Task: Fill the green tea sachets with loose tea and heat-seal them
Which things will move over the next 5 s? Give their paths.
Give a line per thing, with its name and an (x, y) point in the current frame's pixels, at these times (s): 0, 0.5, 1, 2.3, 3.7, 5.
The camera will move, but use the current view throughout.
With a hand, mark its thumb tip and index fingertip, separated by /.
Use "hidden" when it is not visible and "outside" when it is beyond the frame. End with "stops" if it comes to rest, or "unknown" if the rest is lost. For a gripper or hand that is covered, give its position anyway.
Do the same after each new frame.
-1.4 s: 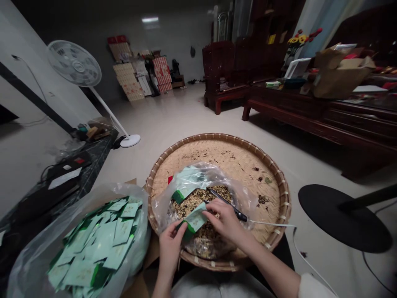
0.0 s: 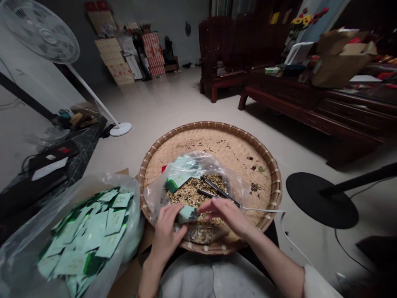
green tea sachet: (188, 214) (168, 218) (164, 218) (173, 212) (175, 207) (170, 210)
left hand: (181, 222)/(185, 206) (174, 222)/(168, 204) (172, 221)/(165, 204) (177, 217)/(171, 200) (178, 212)/(174, 198) (174, 215)/(170, 200)
right hand: (209, 201)/(199, 212) (206, 204)/(195, 198) (196, 199)/(182, 195) (193, 208)/(187, 206) (195, 186)/(191, 184) (218, 217)/(217, 220)

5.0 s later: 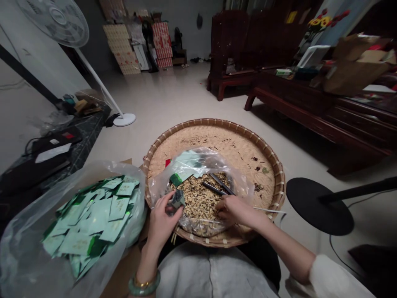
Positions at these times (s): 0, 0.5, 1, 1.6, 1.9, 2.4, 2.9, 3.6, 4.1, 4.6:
right hand: (221, 212)/(219, 215) (207, 205)/(200, 201) (230, 199)/(217, 194) (217, 202)/(210, 198) (221, 201)/(213, 189) (206, 193)/(200, 187) (189, 199)/(182, 188) (194, 202)/(188, 197) (203, 207)/(193, 196) (202, 199)/(193, 195)

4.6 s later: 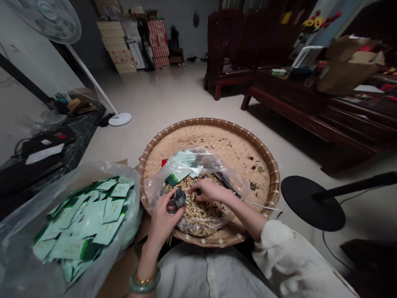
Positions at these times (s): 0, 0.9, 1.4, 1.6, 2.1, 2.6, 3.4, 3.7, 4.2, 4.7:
green tea sachet: (177, 199) (184, 197) (180, 194) (179, 195) (181, 196) (184, 198) (185, 200) (185, 200) (184, 202) (191, 200)
left hand: (181, 205)/(177, 190) (186, 203)/(184, 186) (182, 201)/(177, 186) (181, 201)/(177, 187) (184, 202)/(180, 189) (184, 203)/(181, 189) (185, 205)/(182, 190) (185, 205)/(184, 190) (187, 205)/(184, 193) (187, 209)/(186, 198)
right hand: (197, 199)/(188, 195) (196, 194)/(181, 190) (215, 193)/(209, 193) (227, 200)/(219, 200) (221, 202)/(216, 202) (210, 194)/(205, 190) (204, 191)/(198, 189) (194, 214)/(188, 205) (194, 218)/(191, 207) (201, 198)/(205, 201)

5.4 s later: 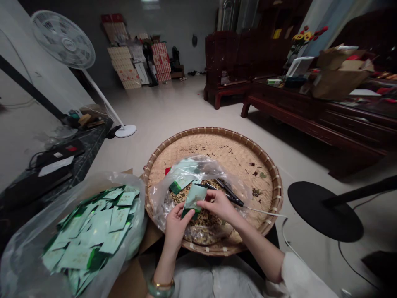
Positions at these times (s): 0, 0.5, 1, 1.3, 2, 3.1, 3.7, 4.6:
green tea sachet: (194, 201) (194, 211) (195, 217) (196, 216) (194, 216) (195, 217) (192, 216) (193, 220)
black handheld heat sealer: (226, 193) (226, 193) (226, 193) (226, 193) (226, 193) (207, 200) (216, 199) (205, 201)
left hand: (194, 209)/(190, 202) (193, 205)/(193, 203) (198, 206)/(197, 205) (202, 211)/(199, 204) (204, 221)/(200, 218) (206, 217)/(201, 211) (190, 206)/(195, 212) (193, 206)/(196, 215)
right hand: (196, 202)/(198, 203) (194, 202)/(201, 208) (194, 203)/(204, 210) (192, 203)/(199, 207) (203, 207)/(203, 212) (208, 206)/(203, 198) (211, 203)/(205, 198) (205, 207)/(201, 202)

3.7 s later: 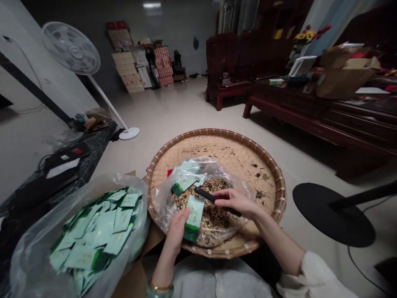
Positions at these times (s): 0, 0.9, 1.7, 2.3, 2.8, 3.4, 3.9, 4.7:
green tea sachet: (194, 218) (194, 222) (196, 226) (120, 206) stops
green tea sachet: (182, 184) (182, 184) (182, 184) (182, 184) (194, 206) (196, 213) (194, 208) (194, 211)
black handheld heat sealer: (217, 201) (206, 203) (224, 198) stops
left hand: (191, 208)/(197, 214) (194, 208)/(198, 217) (197, 211)/(199, 223) (156, 206)/(167, 192) (193, 209)/(195, 209) (194, 211)/(196, 217) (182, 207)/(185, 202) (191, 216)/(194, 201)
right hand: (212, 205)/(207, 200) (207, 209)/(202, 204) (192, 202)/(195, 206) (190, 183)/(187, 178) (204, 197)/(198, 191) (205, 204)/(200, 201) (199, 211)/(199, 210) (209, 198)/(200, 207)

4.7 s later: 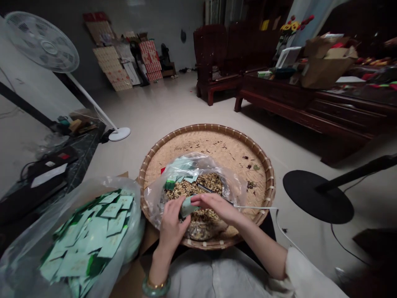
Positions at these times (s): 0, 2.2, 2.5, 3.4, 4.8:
green tea sachet: (187, 207) (165, 203) stops
left hand: (185, 212)/(187, 197) (172, 207)/(164, 198) stops
right hand: (200, 193)/(193, 202) (213, 212)/(205, 203) (195, 197)/(190, 187) (179, 208)/(178, 207) (205, 213)/(200, 209)

